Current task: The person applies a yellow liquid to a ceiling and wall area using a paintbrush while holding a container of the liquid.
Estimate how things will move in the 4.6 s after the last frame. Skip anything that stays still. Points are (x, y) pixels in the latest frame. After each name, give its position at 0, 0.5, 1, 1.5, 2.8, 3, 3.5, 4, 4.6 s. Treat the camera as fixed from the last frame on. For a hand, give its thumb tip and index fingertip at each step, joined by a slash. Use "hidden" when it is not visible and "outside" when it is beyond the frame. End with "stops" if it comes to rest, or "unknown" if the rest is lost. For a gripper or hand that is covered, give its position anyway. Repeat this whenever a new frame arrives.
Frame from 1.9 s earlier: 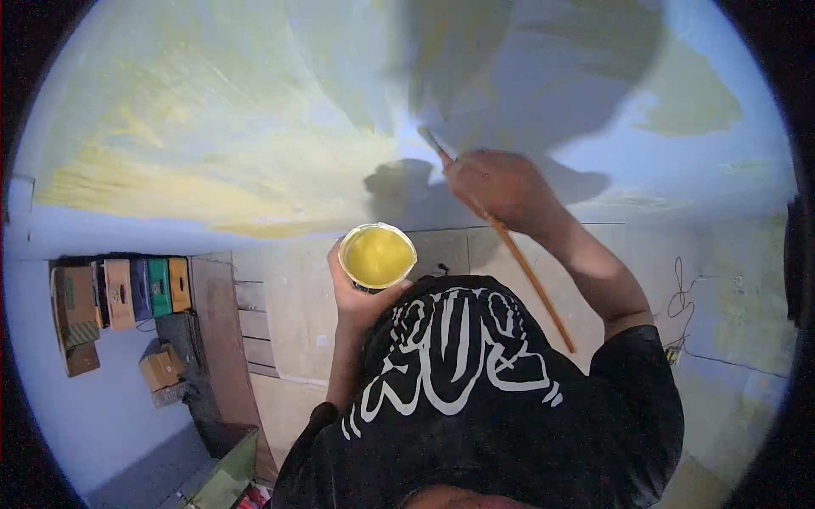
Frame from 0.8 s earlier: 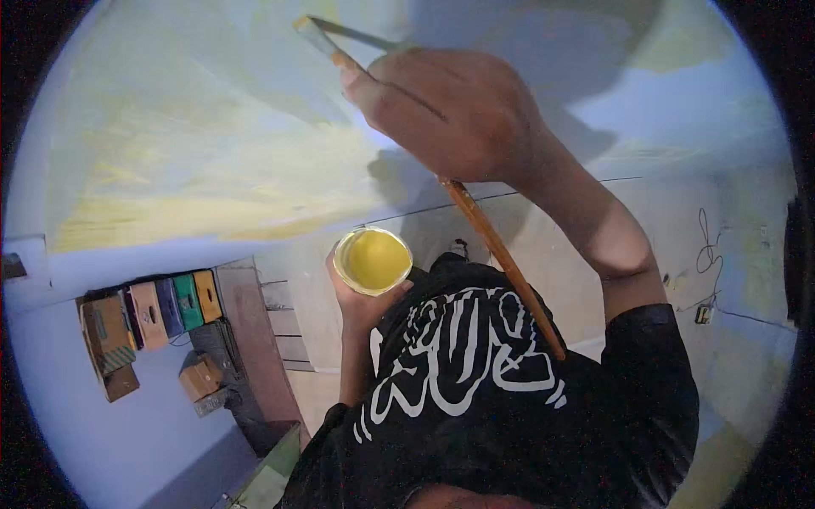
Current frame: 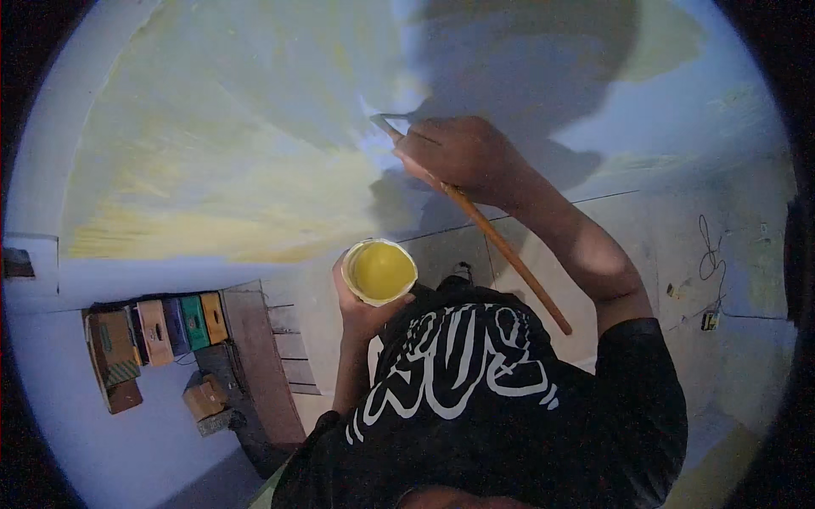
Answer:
plastic cup of yellow paint: (379, 272) (376, 270) (382, 268) (404, 270) (406, 269) (405, 263) stops
long wooden-handled paintbrush: (466, 206) (449, 205) (509, 215) (524, 307) (540, 265) (548, 246) (540, 199) (516, 197) (493, 225)
left hand: (411, 294)/(358, 250) (410, 293)/(357, 248) (408, 282)/(352, 245) (410, 276)/(366, 246) (419, 282)/(370, 248) (426, 283)/(373, 250) (433, 276)/(367, 246) (430, 280)/(370, 249) (425, 280)/(370, 250)
right hand: (414, 158)/(410, 145) (406, 157)/(396, 140) (440, 203)/(439, 190) (454, 295)/(450, 288) (465, 275)/(469, 265) (477, 245)/(479, 235) (487, 154)/(488, 141) (458, 160)/(460, 150) (456, 184)/(456, 178)

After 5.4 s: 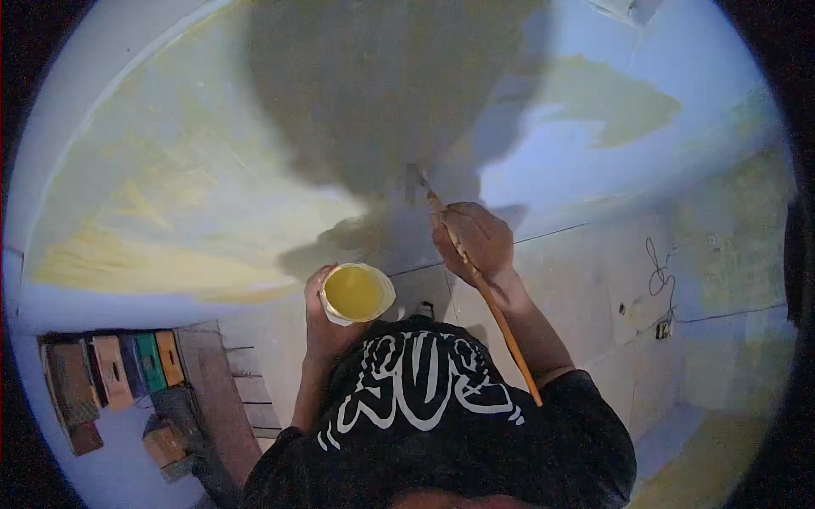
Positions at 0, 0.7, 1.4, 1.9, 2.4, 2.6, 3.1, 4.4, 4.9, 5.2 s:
plastic cup of yellow paint: (357, 293) (369, 300) (374, 308) (340, 311) (331, 311) (339, 310) (340, 315) (425, 276) (442, 274) (434, 276)
long wooden-handled paintbrush: (478, 277) (480, 279) (470, 373) (422, 372) (404, 375) (424, 378) (435, 382) (666, 281) (689, 241) (712, 238)
left hand: (374, 311)/(336, 271) (383, 320)/(349, 265) (372, 322)/(351, 277) (337, 323)/(319, 283) (327, 321)/(309, 283) (333, 323)/(314, 284) (344, 338)/(331, 282) (449, 316)/(410, 247) (467, 305)/(429, 250) (461, 307)/(425, 254)
right hand: (434, 223)/(439, 216) (459, 232)/(463, 225) (416, 348)/(414, 343) (370, 347)/(369, 343) (353, 347)/(349, 342) (368, 351)/(367, 343) (366, 350)/(373, 347) (616, 223)/(624, 219) (657, 148)/(680, 141) (680, 127)/(699, 131)

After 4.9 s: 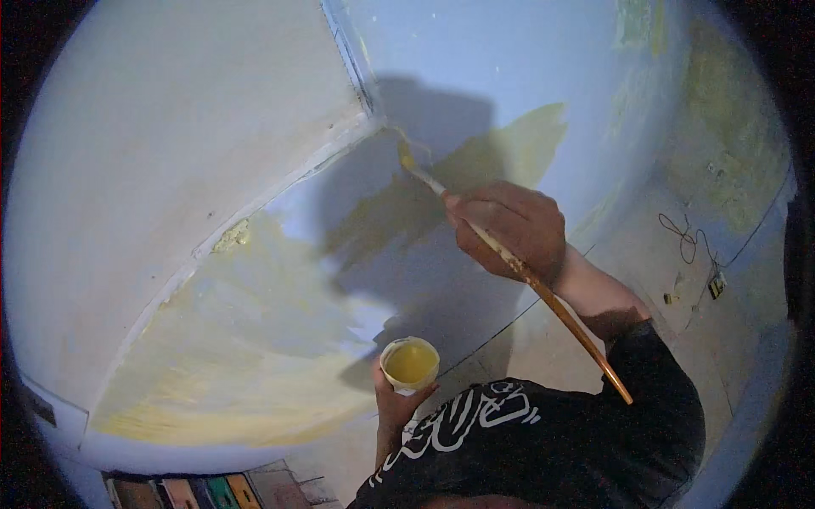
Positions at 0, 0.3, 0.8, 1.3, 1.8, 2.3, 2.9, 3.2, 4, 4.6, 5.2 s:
plastic cup of yellow paint: (410, 365) (405, 368) (405, 373) (405, 374) (406, 375) (407, 377) (406, 377) (407, 380) (418, 378) (404, 396) (375, 419)
long wooden-handled paintbrush: (525, 272) (545, 256) (539, 249) (521, 257) (510, 283) (502, 298) (519, 281) (499, 293) (525, 347) (481, 416) (446, 461)
left hand: (437, 382)/(396, 351) (434, 385)/(395, 355) (433, 388)/(392, 360) (434, 387)/(390, 360) (435, 388)/(388, 362) (434, 389)/(389, 364) (434, 390)/(389, 364) (433, 392)/(389, 364) (433, 394)/(404, 360) (410, 408)/(375, 380) (381, 428)/(346, 403)
right hand: (457, 221)/(454, 211) (458, 194)/(460, 191) (438, 194)/(440, 188) (430, 198)/(432, 192) (438, 231)/(439, 227) (428, 257)/(425, 253) (436, 241)/(432, 237) (441, 241)/(438, 235) (469, 339)/(478, 335) (438, 415)/(434, 407) (397, 445)/(401, 445)

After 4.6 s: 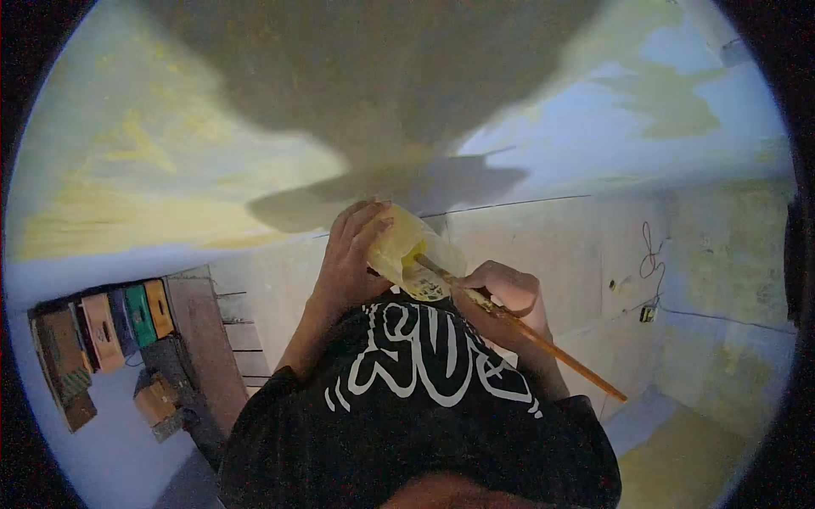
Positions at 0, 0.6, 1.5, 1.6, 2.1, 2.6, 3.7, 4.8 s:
plastic cup of yellow paint: (413, 252) (368, 271) (445, 254) (440, 256) (418, 246) (436, 238) (471, 224) (446, 253)
long wooden-handled paintbrush: (514, 322) (461, 363) (551, 335) (550, 342) (520, 324) (626, 306) (658, 277) (656, 278)
left hand: (405, 266)/(391, 218) (364, 282)/(341, 239) (436, 278)/(432, 217) (434, 279)/(431, 219) (418, 276)/(406, 216) (445, 275)/(425, 206) (483, 257)/(463, 194) (457, 289)/(439, 222)
right hand: (460, 296)/(461, 285) (398, 320)/(406, 324) (508, 302)/(517, 305) (502, 304)/(511, 308) (477, 295)/(478, 293) (603, 262)/(611, 262) (628, 195)/(662, 197) (651, 193)/(659, 200)

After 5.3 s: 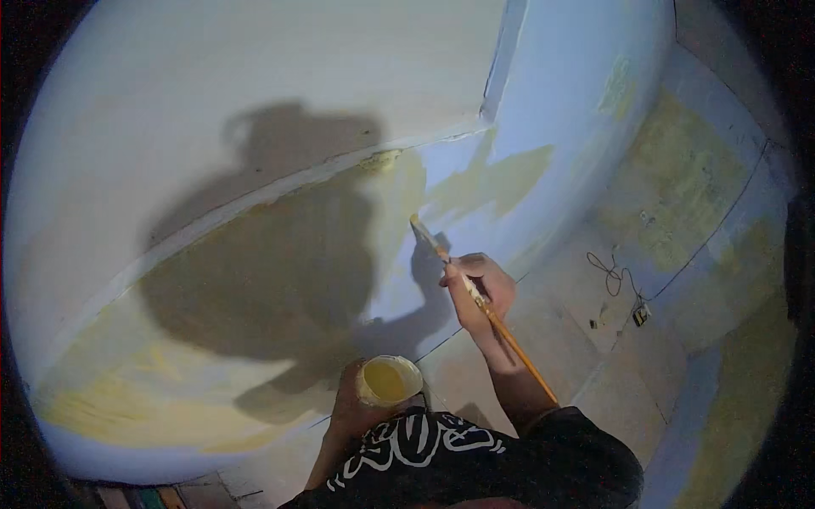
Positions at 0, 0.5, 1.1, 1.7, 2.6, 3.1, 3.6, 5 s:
plastic cup of yellow paint: (387, 382) (377, 390) (358, 402) (343, 427) (347, 430) (343, 423) (333, 426) (318, 430)
long wooden-handled paintbrush: (484, 305) (484, 297) (462, 324) (428, 463) (431, 456) (436, 449) (423, 434) (508, 427)
left hand: (404, 404)/(370, 362) (387, 417)/(357, 373) (376, 424)/(340, 377) (347, 440)/(310, 408) (345, 440)/(316, 414) (348, 436)/(316, 402) (351, 450)/(314, 407) (348, 457)/(289, 412)
right hand: (451, 265)/(453, 266) (448, 263)/(450, 265) (434, 282)/(432, 287) (383, 458)/(387, 454) (377, 451)/(386, 447) (381, 442)/(388, 440) (384, 434)/(383, 434) (349, 346)/(333, 340)

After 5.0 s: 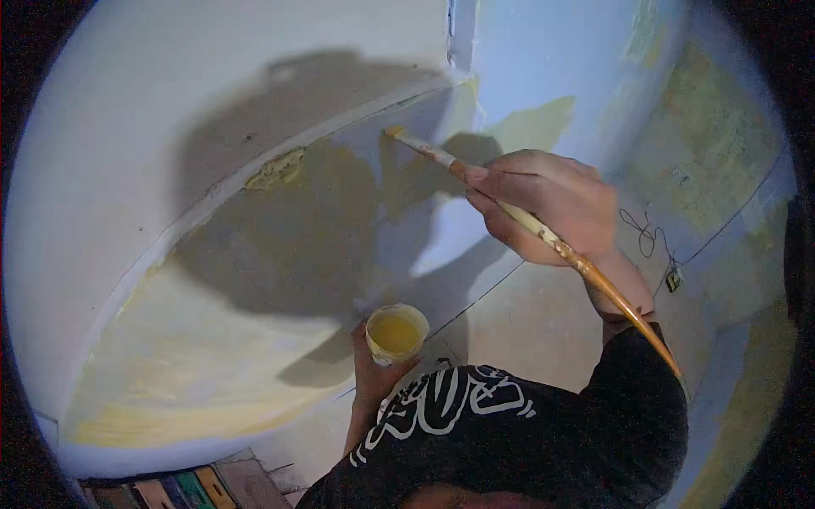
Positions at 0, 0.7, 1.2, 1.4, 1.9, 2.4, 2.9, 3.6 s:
plastic cup of yellow paint: (396, 335) (394, 348) (405, 337) (404, 334) (409, 333) (413, 333) (413, 337) (425, 332)
long wooden-handled paintbrush: (560, 247) (507, 318) (523, 273) (554, 235) (549, 219) (563, 223) (528, 259) (542, 283)
left hand: (420, 359)/(370, 320) (419, 372)/(369, 331) (427, 359)/(378, 318) (427, 360)/(378, 318) (430, 356)/(384, 315) (430, 357)/(387, 316) (430, 362)/(389, 322) (429, 349)/(399, 311)
right hand: (471, 205)/(472, 191) (453, 272)/(440, 263) (470, 232)/(463, 224) (487, 193)/(485, 185) (494, 169)/(492, 159) (505, 173)/(506, 168) (487, 225)/(488, 221) (504, 276)/(510, 268)

